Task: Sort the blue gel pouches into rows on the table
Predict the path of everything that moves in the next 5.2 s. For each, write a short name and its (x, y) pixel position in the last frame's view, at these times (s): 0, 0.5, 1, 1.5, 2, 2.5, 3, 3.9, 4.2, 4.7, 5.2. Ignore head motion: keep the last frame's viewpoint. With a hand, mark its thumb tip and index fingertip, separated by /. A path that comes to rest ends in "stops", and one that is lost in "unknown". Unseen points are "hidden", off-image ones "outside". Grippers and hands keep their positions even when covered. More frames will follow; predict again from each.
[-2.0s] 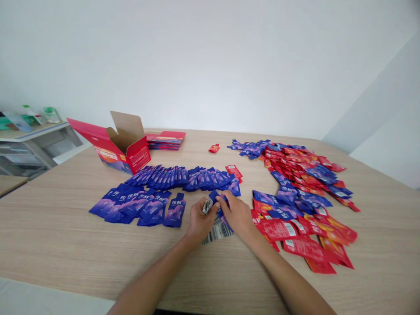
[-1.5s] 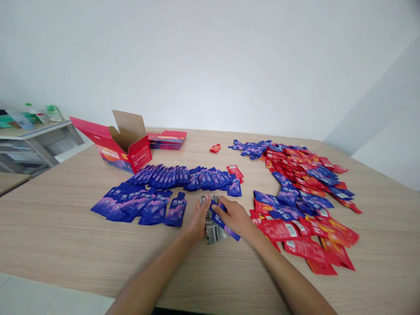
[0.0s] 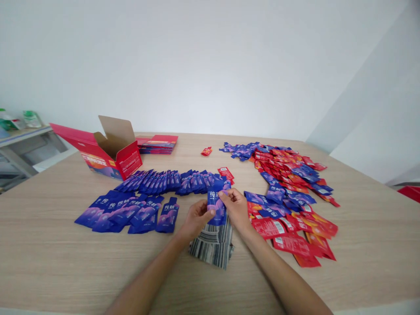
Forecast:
blue gel pouch: (217, 205) (214, 202) (212, 188) (210, 190) (209, 192) (204, 195) (203, 196) (201, 197) (198, 195) (201, 198) (186, 204)
left hand: (216, 209)/(216, 210) (216, 206)/(212, 212) (219, 210)/(215, 211) (212, 208)/(213, 215) (211, 205)/(211, 208) (204, 200)/(201, 206) (204, 198)/(204, 205) (202, 197)/(202, 201) (198, 197)/(200, 199) (201, 197)/(202, 192) (177, 190)/(198, 200)
right hand: (220, 192)/(224, 197) (224, 191)/(219, 199) (213, 197)/(218, 203) (210, 200)/(214, 203) (208, 202)/(211, 205) (205, 204)/(209, 210) (204, 207)/(208, 212) (221, 193)/(219, 202) (217, 195)/(216, 208) (210, 214)/(217, 220) (212, 206)/(209, 192)

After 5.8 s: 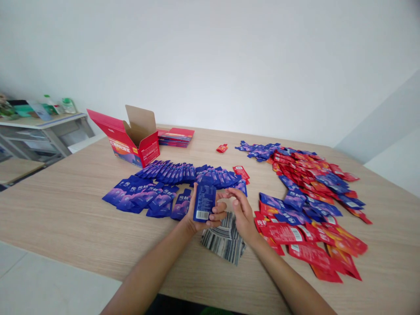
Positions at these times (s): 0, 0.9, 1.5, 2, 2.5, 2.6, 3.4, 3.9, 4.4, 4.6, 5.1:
grey striped cloth: (224, 239) (224, 239) (224, 239) (224, 239) (224, 239) (227, 237) (229, 233) (231, 214) (223, 216) (224, 217) (226, 222)
blue gel pouch: (204, 201) (208, 204) (178, 189) (176, 195) (173, 202) stops
blue gel pouch: (271, 201) (271, 201) (271, 201) (272, 200) (268, 196) (268, 198) (250, 178) (243, 189) (226, 191) (227, 194) (226, 204)
left hand: (201, 182)/(225, 198) (207, 185)/(213, 195) (182, 191)/(173, 190) (187, 185)/(173, 178) (225, 210)/(210, 207) (226, 212)/(213, 211) (231, 211)/(228, 214) (219, 191)/(223, 197) (225, 196)/(222, 192) (225, 195)/(224, 195) (218, 195)/(231, 194)
right hand: (235, 200)/(228, 190) (246, 191)/(231, 187) (274, 186)/(272, 184) (258, 196)/(266, 197) (259, 194)/(265, 198) (259, 194)/(265, 199) (263, 181)/(253, 181) (246, 196)/(238, 192) (225, 206)/(228, 188) (224, 205)/(224, 186) (226, 207)/(218, 189)

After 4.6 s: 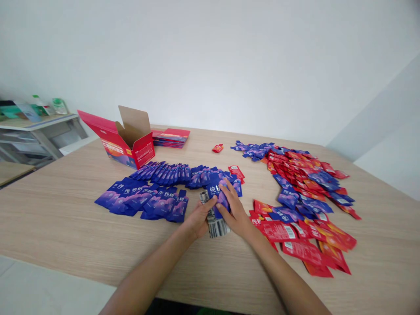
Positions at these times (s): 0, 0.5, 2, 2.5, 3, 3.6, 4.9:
grey striped cloth: (215, 218) (219, 222) (208, 203) (205, 193) (206, 197) (205, 194) (212, 203)
blue gel pouch: (219, 195) (219, 205) (217, 210) (214, 217) (213, 218) (213, 216) (230, 197)
left hand: (219, 195)/(219, 195) (212, 195)/(225, 194) (195, 185)/(216, 185) (197, 184)/(210, 184) (205, 190)/(211, 184) (197, 183)/(214, 183) (203, 185)/(217, 185)
right hand: (218, 205)/(218, 186) (220, 207)/(212, 190) (210, 239)/(210, 194) (209, 239)/(205, 199) (207, 234)/(205, 196) (206, 242)/(204, 200) (232, 193)/(234, 177)

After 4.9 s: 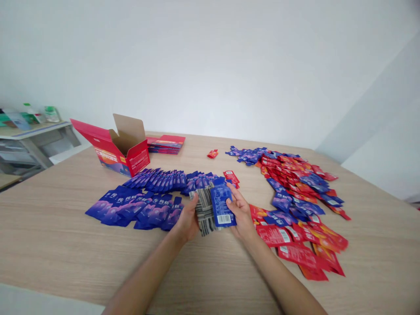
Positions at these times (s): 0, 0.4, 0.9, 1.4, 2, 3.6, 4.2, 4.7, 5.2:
grey striped cloth: (207, 210) (211, 216) (214, 214) (215, 216) hidden (201, 196) (203, 198) (211, 209) (211, 209)
blue gel pouch: (223, 204) (226, 200) (230, 195) (233, 194) (202, 222) (207, 225) (199, 236) (231, 192) (235, 193)
left hand: (198, 192)/(212, 191) (217, 208)/(219, 200) (214, 204)/(218, 200) (213, 203)/(219, 199) unknown
right hand: (227, 200)/(229, 183) (229, 197)/(229, 184) (235, 193)/(237, 181) (238, 191)/(232, 182) (212, 220)/(201, 214) (217, 218)/(207, 217) (211, 228)/(200, 225) (237, 192)/(229, 195) (244, 189)/(232, 190)

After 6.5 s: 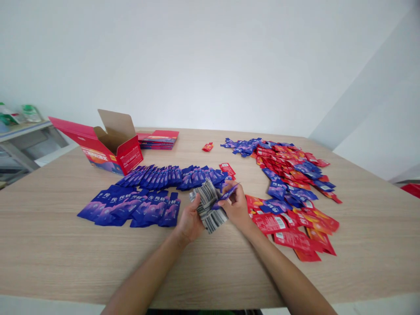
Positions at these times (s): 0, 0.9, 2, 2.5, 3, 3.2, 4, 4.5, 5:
grey striped cloth: (208, 207) (206, 211) (211, 218) (209, 215) (209, 217) (199, 200) (213, 211) stops
blue gel pouch: (226, 194) (217, 195) (215, 193) (215, 194) (215, 196) (214, 201) (229, 188) stops
left hand: (201, 193)/(214, 191) (201, 194)/(215, 196) (208, 200)/(218, 195) (205, 197)/(218, 195) (203, 197)/(216, 192) (184, 187)/(202, 184) (199, 195)/(216, 193) (205, 198)/(217, 194) (206, 198)/(217, 193)
right hand: (220, 197)/(226, 182) (213, 198)/(219, 191) (214, 198)/(214, 185) (214, 199)/(215, 184) (212, 199)/(215, 187) (211, 201)/(212, 192) (237, 180)/(235, 179) (243, 180)/(237, 177) (242, 181)/(235, 176)

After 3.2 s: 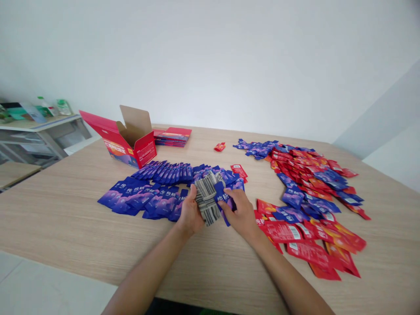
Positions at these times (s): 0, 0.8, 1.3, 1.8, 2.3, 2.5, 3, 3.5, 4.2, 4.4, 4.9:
grey striped cloth: (209, 199) (223, 212) (222, 211) (221, 211) (216, 219) (210, 206) (222, 201) (218, 201) (217, 217) (213, 213) (209, 203)
blue gel pouch: (224, 202) (241, 190) (241, 191) (240, 192) (217, 200) (217, 206) (209, 205) (208, 204) (220, 198) (217, 201) (209, 202)
left hand: (195, 185)/(213, 183) (209, 194)/(226, 194) (215, 198)/(227, 195) (216, 198)/(227, 193) (202, 192)/(224, 191) (191, 189)/(217, 188) (192, 189)/(220, 190) (187, 186)/(218, 186) (197, 191)/(228, 192) (191, 190)/(223, 189) (186, 185)/(217, 184)
right hand: (221, 201)/(222, 192) (250, 183)/(248, 181) (257, 183)/(251, 180) (256, 184)/(248, 178) (220, 207)/(213, 199) (210, 228)/(212, 199) (213, 239)/(208, 204) (207, 244)/(206, 204) (217, 220)/(218, 192) (211, 231)/(215, 194) (212, 216)/(207, 197)

